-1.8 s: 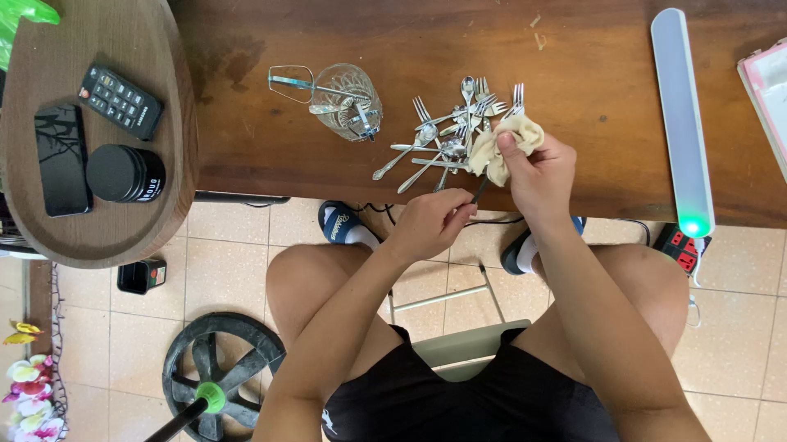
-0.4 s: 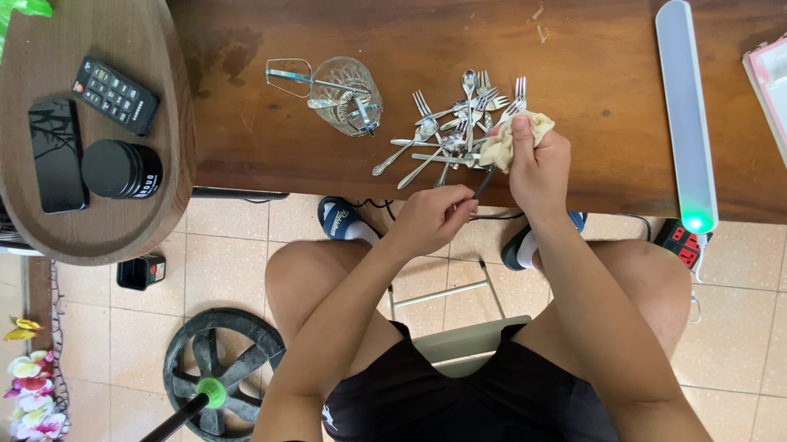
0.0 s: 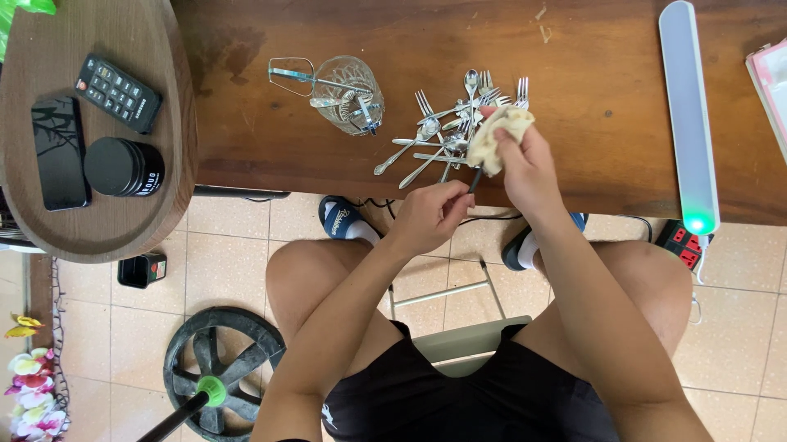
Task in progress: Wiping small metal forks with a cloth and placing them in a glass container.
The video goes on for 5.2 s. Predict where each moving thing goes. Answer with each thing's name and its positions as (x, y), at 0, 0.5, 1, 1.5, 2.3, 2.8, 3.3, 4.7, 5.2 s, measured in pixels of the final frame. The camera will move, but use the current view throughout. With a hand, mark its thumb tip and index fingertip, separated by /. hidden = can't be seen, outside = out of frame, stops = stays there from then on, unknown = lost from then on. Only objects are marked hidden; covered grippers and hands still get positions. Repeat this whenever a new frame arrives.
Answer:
cream cloth: (498, 136) (471, 164) (510, 126) (503, 135) (512, 133) (508, 135) (521, 121) (513, 146) (503, 139)
small metal fork: (477, 178) (467, 187) (483, 176) (479, 176) (488, 177) (487, 176) (490, 169) (480, 187) (482, 177)
right hand: (500, 129)/(482, 114) (469, 160)/(468, 174) (508, 121)/(498, 120) (510, 122)/(483, 132) (511, 121)/(502, 131) (506, 122)/(487, 128) (532, 113)/(500, 104) (515, 126)/(490, 138) (507, 130)/(487, 125)

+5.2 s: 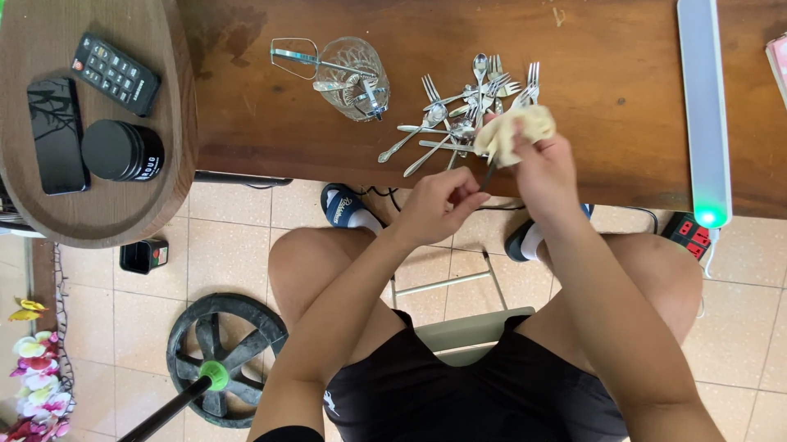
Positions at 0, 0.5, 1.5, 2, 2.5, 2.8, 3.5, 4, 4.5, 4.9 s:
cream cloth: (513, 133) (597, 97) (514, 130) (492, 149) (496, 139) (503, 115) (494, 119) (502, 134) (561, 98) (488, 143)
small metal fork: (491, 172) (489, 169) (458, 153) stops
small metal fork: (336, 86) (336, 86) (336, 86) (334, 94) (299, 97) (353, 141) (482, 135) (484, 155) (498, 152) (466, 127)
left hand: (486, 200)/(469, 196) (473, 193)/(457, 194) (320, 101)/(316, 101) (323, 90)/(319, 84) (280, 102)/(277, 102) (352, 155)/(345, 166) (479, 188)/(470, 187) (481, 184)/(484, 180) (486, 188)/(491, 200) (461, 167)/(474, 172)
right hand: (517, 123)/(496, 118) (608, 88)/(588, 85) (512, 125)/(522, 120) (488, 151)/(495, 140) (499, 138)/(502, 131) (524, 120)/(520, 109) (507, 133)/(496, 131) (494, 139)/(480, 139) (549, 108)/(537, 117) (477, 154)/(462, 148)

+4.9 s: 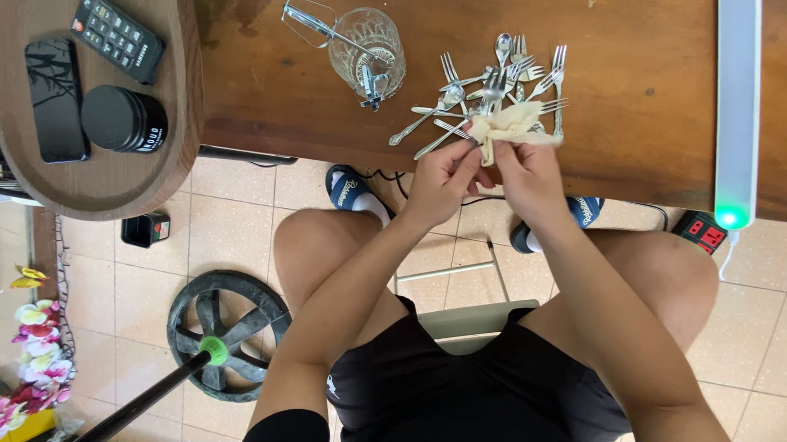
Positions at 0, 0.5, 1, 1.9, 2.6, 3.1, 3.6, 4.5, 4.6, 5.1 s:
cream cloth: (509, 126) (534, 120) (572, 103) (559, 114) (596, 99) (508, 147) (549, 121) (512, 125) (500, 129) (500, 134)
small metal fork: (487, 108) (511, 125) (519, 157) (511, 162) (505, 129) (506, 129) (511, 166) (486, 116) (484, 116) (493, 122)
left hand: (480, 151)/(492, 157) (500, 168)/(496, 181) (511, 184)/(500, 195) (509, 185)/(503, 199) (488, 170)/(487, 191) (483, 171)/(492, 162) (507, 188)/(499, 209) (479, 160)/(484, 184) stops
right hand: (497, 137)/(481, 130) (520, 119)/(500, 114) (572, 87)/(566, 67) (519, 106)/(501, 85) (622, 84)/(572, 57) (495, 130)/(460, 123) (534, 107)/(544, 61) (495, 118)/(507, 116) (488, 129)/(486, 124) (494, 140)/(480, 135)

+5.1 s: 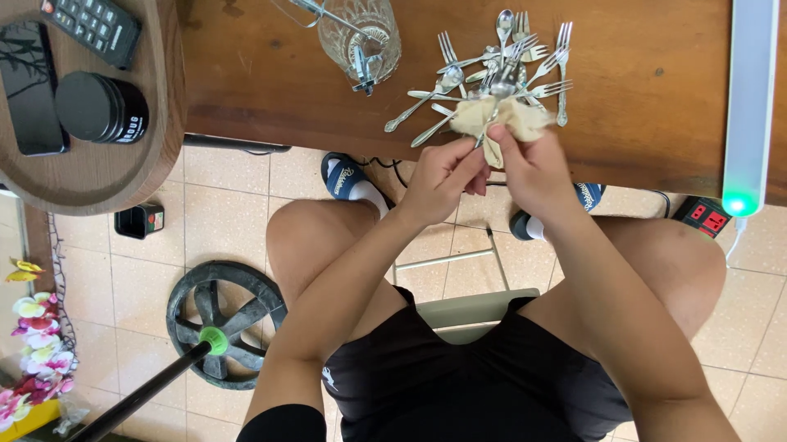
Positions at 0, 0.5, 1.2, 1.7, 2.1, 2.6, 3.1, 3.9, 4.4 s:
cream cloth: (502, 120) (527, 109) (553, 89) (552, 100) (633, 67) (510, 139) (552, 111) (566, 112) (630, 91)
small metal fork: (494, 108) (512, 114) (506, 109) (514, 125) (511, 125) (507, 120) (509, 142) (513, 149) (515, 120)
left hand: (480, 150)/(484, 173) (493, 156)/(481, 177) (487, 151)/(479, 177) (496, 160)/(482, 181) (491, 159)/(480, 182) (480, 165)/(485, 179) (502, 160)/(489, 177) (504, 166)/(485, 178) (502, 158)/(488, 177)
right hand: (495, 127)/(481, 123) (526, 102)/(495, 101) (545, 88)/(525, 96) (526, 103)/(524, 91) (625, 58)/(614, 53) (485, 132)/(474, 143) (549, 90)/(519, 105) (556, 94)/(537, 109) (662, 79)/(617, 78)

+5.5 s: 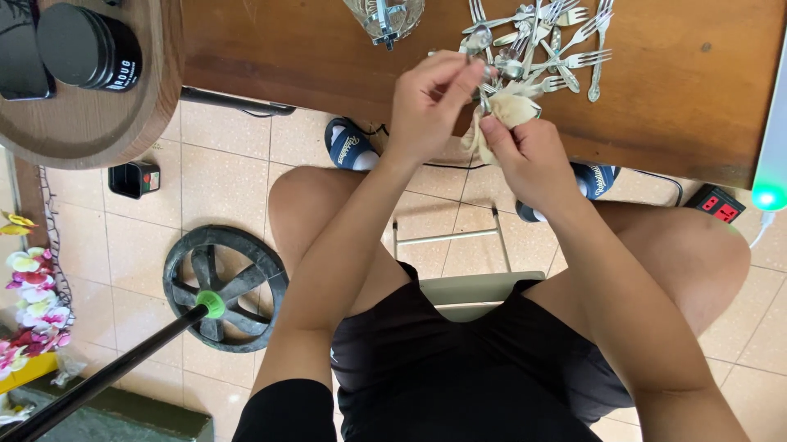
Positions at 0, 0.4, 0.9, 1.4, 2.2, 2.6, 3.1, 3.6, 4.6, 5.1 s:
cream cloth: (500, 120) (541, 97) (580, 68) (571, 69) (578, 74) (560, 96) (553, 104) (508, 117) (512, 136) (500, 141)
small metal fork: (480, 83) (491, 59) hidden hidden hidden hidden hidden hidden hidden hidden
metal mixer beater: hidden hidden hidden hidden (463, 83) (534, 52) (481, 106) (471, 95) (455, 78) (477, 96)
left hand: (480, 71)/(490, 74) (461, 54)/(471, 60) (343, 27)/(342, 49) outside (485, 147)/(496, 115) (512, 118)/(527, 88) (481, 83)/(483, 77) (476, 80)/(470, 78) (447, 61)/(445, 54) (492, 89)/(486, 73)
right hand: (486, 122)/(488, 133) (531, 95)/(516, 114) (587, 55)/(563, 76) (571, 57)/(543, 58) (594, 51)/(554, 54) (524, 101)/(514, 94) (534, 99)/(527, 87) (518, 112)/(511, 96) (517, 118)/(503, 112) (506, 127)/(508, 133)

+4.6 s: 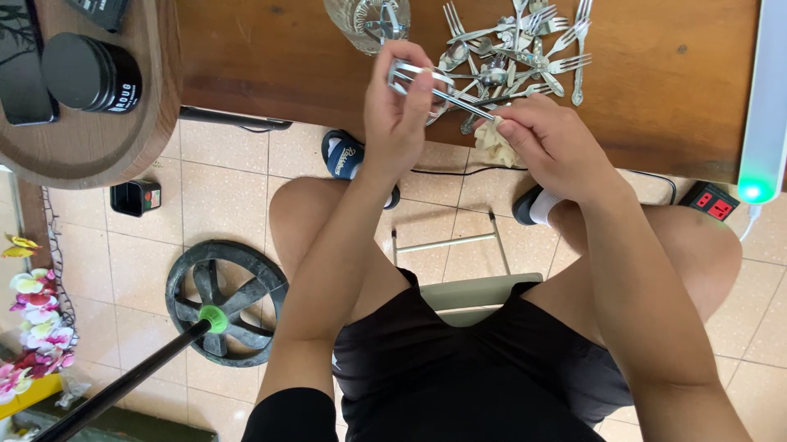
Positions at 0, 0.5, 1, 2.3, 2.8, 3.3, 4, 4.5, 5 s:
cream cloth: (496, 142) (485, 148) (484, 148) (518, 94) (539, 83) (554, 82) (604, 70) (525, 99) (557, 82)
metal mixer beater: (433, 90) (458, 105) (438, 74) (493, 104) (513, 101) (524, 96) (531, 99) (503, 79) (518, 92)
left hand: (428, 74)/(426, 66) (472, 98)/(466, 83) (475, 98)/(490, 99) (506, 132)/(507, 150) (513, 140)/(513, 155) (513, 138)/(521, 133) (515, 135)/(518, 119) (500, 121)/(505, 106) (507, 139)/(515, 120)
right hand: (499, 125)/(485, 120) (489, 134)/(492, 139) (487, 137)/(488, 145) (518, 90)/(506, 96) (536, 74)/(520, 87) (565, 61)/(538, 75) (619, 66)/(601, 67) (520, 95)/(519, 96) (557, 69)/(549, 82)

